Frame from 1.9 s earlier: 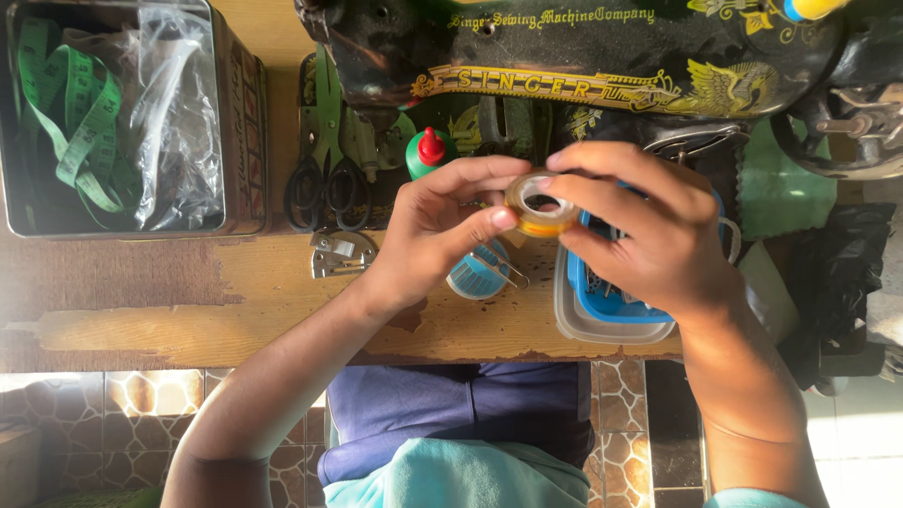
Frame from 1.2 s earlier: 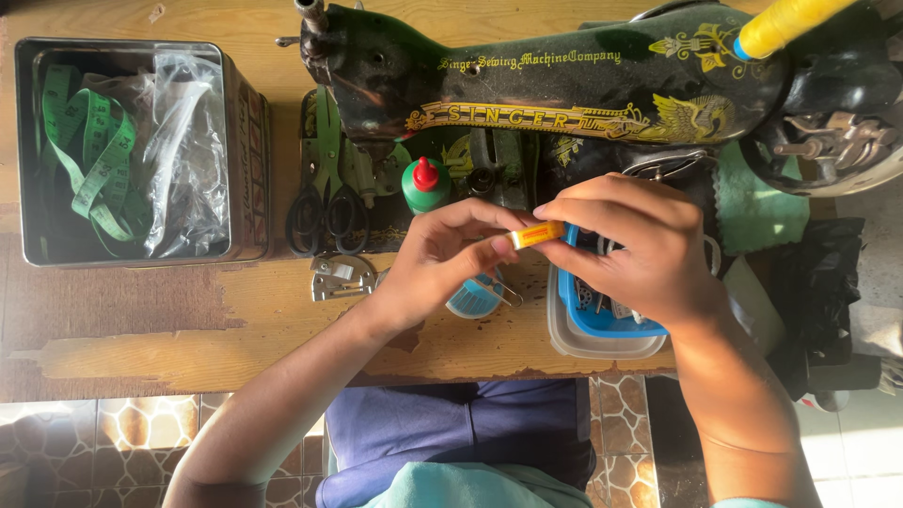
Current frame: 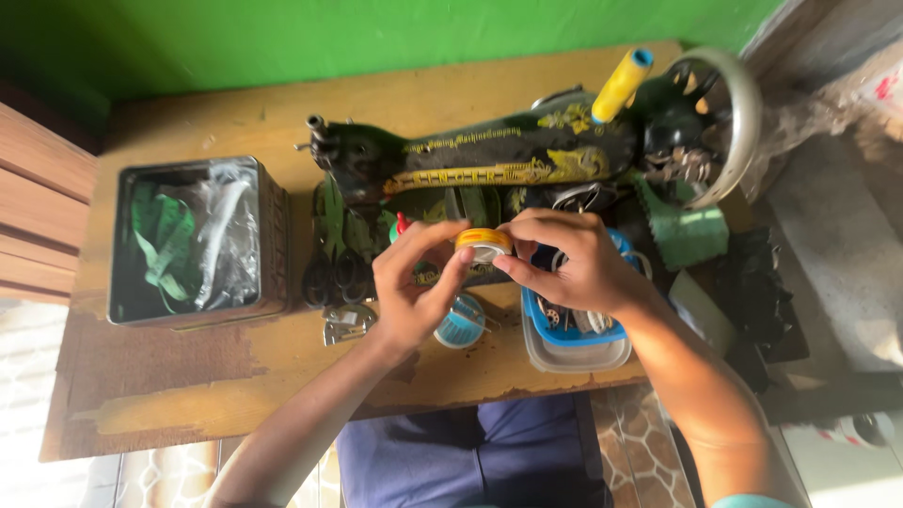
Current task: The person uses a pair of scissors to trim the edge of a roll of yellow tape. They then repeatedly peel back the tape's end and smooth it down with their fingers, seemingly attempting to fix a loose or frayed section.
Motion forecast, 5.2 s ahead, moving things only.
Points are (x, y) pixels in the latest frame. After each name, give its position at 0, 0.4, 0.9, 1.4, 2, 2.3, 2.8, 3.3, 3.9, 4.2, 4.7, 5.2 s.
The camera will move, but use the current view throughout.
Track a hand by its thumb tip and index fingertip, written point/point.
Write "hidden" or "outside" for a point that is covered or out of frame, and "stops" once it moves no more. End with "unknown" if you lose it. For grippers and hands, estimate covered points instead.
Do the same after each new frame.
roll of yellow tape: (484, 244) (491, 247) (484, 239) (484, 239) (479, 233) (477, 234) (488, 228) (490, 229) (490, 230) (496, 225) (490, 230) (482, 236)
left hand: (469, 250)/(462, 222) (483, 264)/(465, 222) (492, 275)/(468, 211) (489, 271)/(468, 210) (489, 265)/(460, 204) (488, 263)/(453, 212) (488, 264)/(457, 211) (475, 250)/(462, 226) (460, 243)/(464, 242) (459, 240)/(461, 235) (468, 245)/(463, 238) (463, 244)/(453, 229)
right hand: (499, 261)/(504, 236) (497, 280)/(512, 249) (494, 268)/(501, 243) (501, 268)/(506, 251) (502, 262)/(505, 244) (497, 254)/(508, 235) (513, 235)/(517, 217) (517, 234)/(513, 212) (512, 237)/(516, 222) (518, 232)/(524, 222) (512, 241)/(521, 226) (499, 249)/(509, 232)

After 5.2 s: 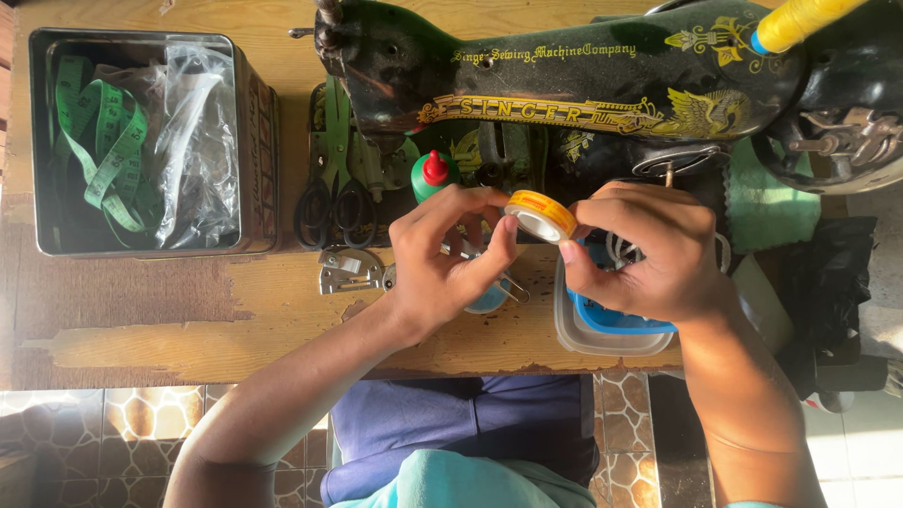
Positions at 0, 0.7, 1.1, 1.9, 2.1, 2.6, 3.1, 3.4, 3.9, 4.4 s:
roll of yellow tape: (540, 216) (544, 212) (557, 208) (547, 201) (544, 200) (543, 205) (540, 207) (540, 209) (542, 202) (541, 202)
left hand: (512, 221)/(501, 201) (510, 225)/(503, 210) (518, 229)/(512, 211) (513, 228)/(514, 215) (512, 227)/(513, 214) (514, 228)/(508, 218) (511, 230)/(503, 217) (514, 231)/(504, 216) (510, 220)/(510, 214) (509, 224)/(507, 221)
right hand: (563, 236)/(582, 216) (569, 230)/(585, 209) (588, 221)/(598, 206) (578, 223)/(577, 209) (578, 222)/(575, 202) (572, 223)/(582, 203) (567, 228)/(577, 208) (567, 227)/(581, 210) (575, 219)/(577, 210) (573, 218)/(586, 212)

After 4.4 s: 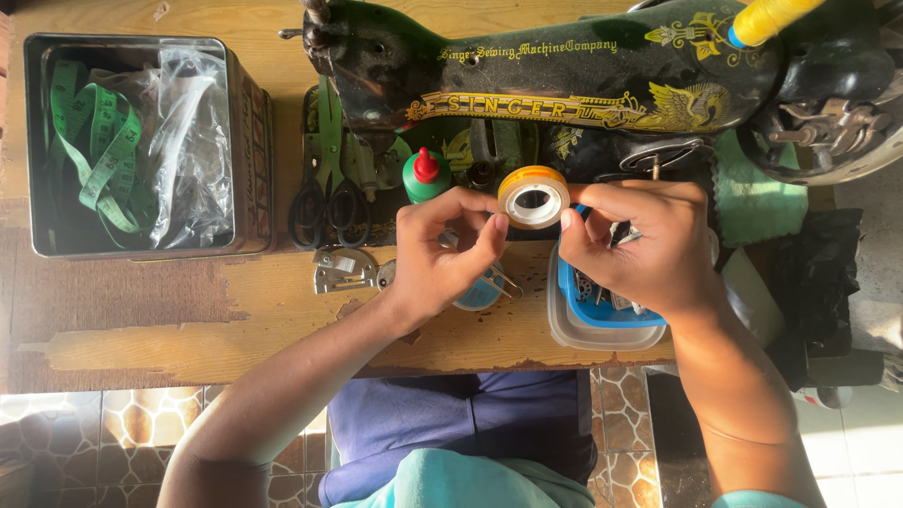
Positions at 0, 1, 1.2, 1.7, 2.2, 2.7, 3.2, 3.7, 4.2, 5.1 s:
roll of yellow tape: (533, 198) (536, 195) (538, 195) (541, 195) (548, 212) (545, 224) (542, 228) (551, 223) (543, 214) (535, 217)
left hand: (502, 221)/(501, 218) (512, 228)/(503, 224) (515, 232)/(506, 223) (515, 226)/(511, 212) (533, 255)/(541, 217) (529, 260)/(547, 237) (522, 258)/(539, 239) (530, 268)/(544, 236) (518, 239)/(532, 227) (511, 247)/(528, 234)
right hand: (565, 212)/(577, 207) (535, 229)/(575, 216) (539, 220)/(565, 199) (554, 200)/(574, 193) (565, 207)/(574, 205) (557, 218)/(593, 240) (557, 217)/(564, 200) (555, 215)/(567, 183) (560, 205)/(571, 196) (554, 209)/(565, 181)

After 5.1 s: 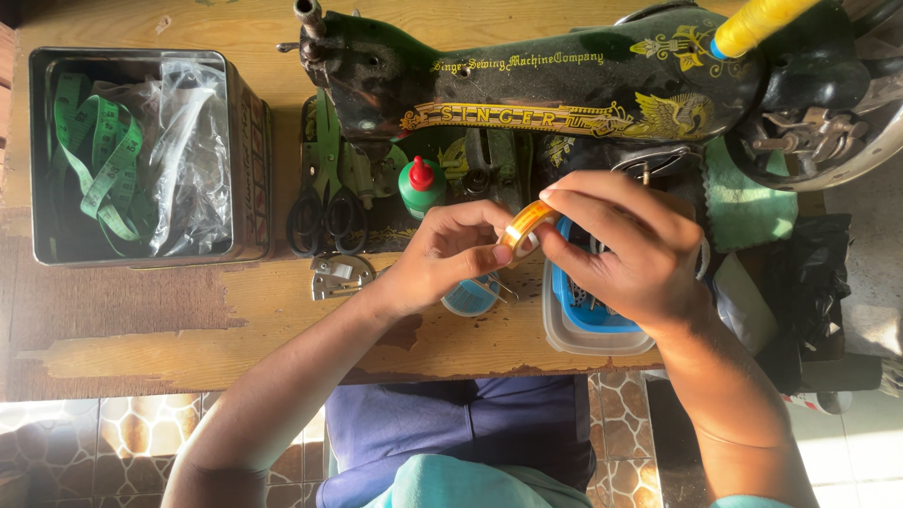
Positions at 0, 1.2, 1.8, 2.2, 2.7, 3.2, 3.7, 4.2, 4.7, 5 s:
roll of yellow tape: (528, 226) (547, 214) (541, 201) (535, 189) (552, 198) (539, 205) (540, 210) (532, 222) (525, 232) (529, 230)
left hand: (505, 255)/(522, 243) (494, 211)/(514, 198) (502, 220)/(518, 220) (500, 214)/(510, 215) (503, 219)/(511, 228) (502, 220)/(510, 209) (500, 220)/(503, 215) (502, 231)/(504, 211) (497, 241)/(500, 222) (505, 232)/(501, 224)
right hand: (546, 219)/(555, 191) (559, 217)/(591, 192) (553, 218)/(561, 221) (527, 237)/(550, 190) (536, 227)/(582, 180) (528, 235)/(556, 199) (533, 240)/(550, 205) (526, 250)/(539, 197) (525, 255)/(530, 208) (529, 255)/(537, 205)

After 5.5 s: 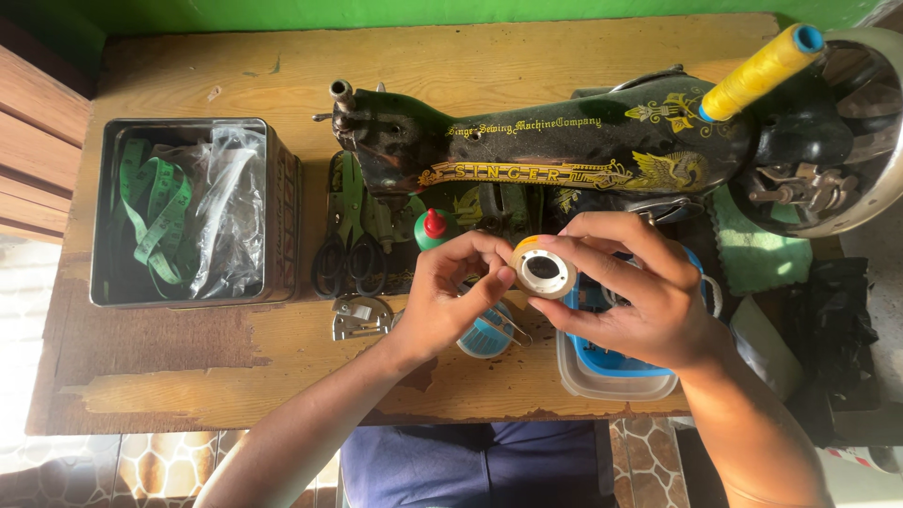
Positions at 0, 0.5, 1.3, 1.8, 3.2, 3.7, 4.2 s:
left hand: (509, 275)/(511, 264) (514, 285)/(509, 266) (512, 268)/(502, 278) (522, 279)/(519, 276) (517, 282)/(505, 279) (519, 286)/(526, 262) (528, 291)/(528, 259)
right hand: (538, 297)/(546, 240) (536, 300)/(536, 252) (543, 295)/(545, 236) (546, 305)/(548, 256) (518, 293)/(545, 243) (523, 290)/(557, 248) (547, 272)/(547, 252)

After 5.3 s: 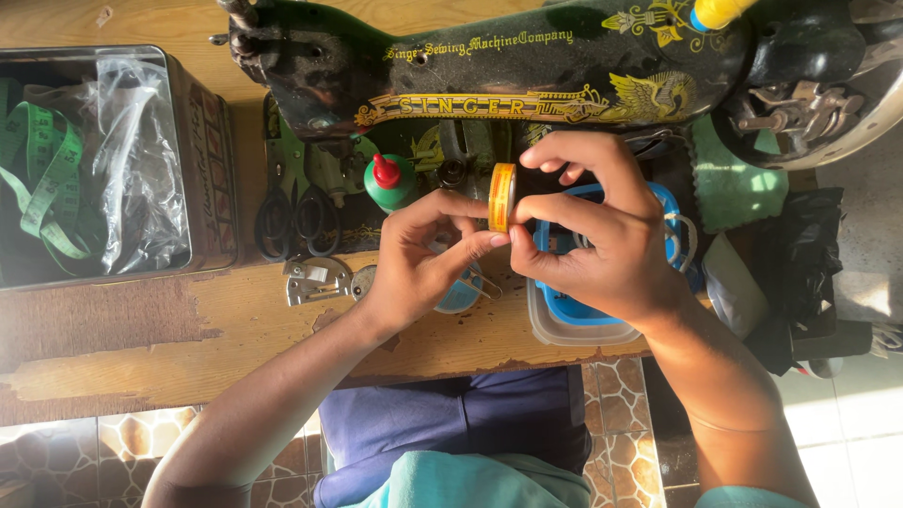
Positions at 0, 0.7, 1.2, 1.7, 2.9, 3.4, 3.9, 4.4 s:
roll of yellow tape: (502, 198) (507, 200) (512, 200) (491, 201) (496, 222) (499, 223) (493, 226) (490, 234)
left hand: (498, 242)/(493, 214) (499, 244)/(503, 205) (475, 217)/(494, 194) (453, 200)/(488, 183) (469, 218)/(490, 213) (470, 219)/(467, 195) (473, 217)/(466, 201) (473, 220)/(464, 209)
right hand: (515, 228)/(522, 213) (523, 219)/(531, 205) (543, 213)/(548, 201) (479, 243)/(497, 173) (481, 249)/(496, 189) (481, 247)/(506, 190) (484, 243)/(500, 208) (487, 262)/(497, 217)

